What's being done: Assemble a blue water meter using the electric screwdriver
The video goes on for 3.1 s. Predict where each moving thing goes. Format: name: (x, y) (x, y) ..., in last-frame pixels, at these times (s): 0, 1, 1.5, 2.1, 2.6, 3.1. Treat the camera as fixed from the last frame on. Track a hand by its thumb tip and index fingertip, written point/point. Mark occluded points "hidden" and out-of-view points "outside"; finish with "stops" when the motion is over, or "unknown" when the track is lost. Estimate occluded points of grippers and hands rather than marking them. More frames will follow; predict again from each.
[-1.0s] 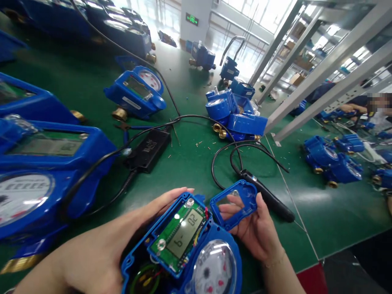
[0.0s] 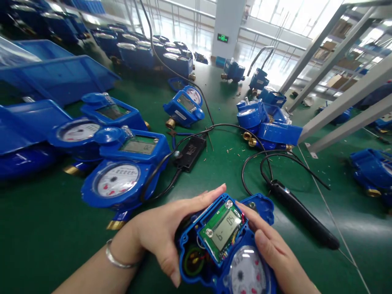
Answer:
open blue water meter with exposed circuit board: (227, 247) (239, 234) (227, 225) hidden hidden hidden
blue meter cover with window: (260, 207) (260, 207) (277, 222) (312, 195) (241, 154) (241, 154)
left hand: outside/(221, 190) (219, 205)/(222, 184) (227, 202)/(226, 188) unknown
right hand: (257, 233)/(242, 211) (264, 230)/(265, 206) (265, 237)/(270, 210) (281, 205)/(305, 183) (210, 255)/(201, 238) (261, 195)/(260, 184)

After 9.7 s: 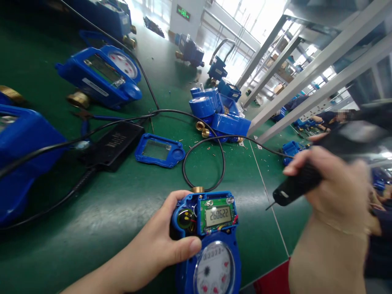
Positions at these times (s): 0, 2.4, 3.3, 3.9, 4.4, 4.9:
open blue water meter with exposed circuit board: (207, 241) (192, 242) (199, 247) (197, 237) (197, 213) (196, 221)
black electric screwdriver: (328, 159) (236, 186) stops
left hand: (203, 238)/(197, 199) (188, 268)/(175, 228) (188, 264)/(183, 232) (197, 254)/(174, 190) unknown
right hand: (279, 153)/(285, 150) (219, 256)/(207, 230) outside/(232, 236) (213, 226)/(210, 191) (214, 231)/(217, 211) (215, 226)/(209, 222)

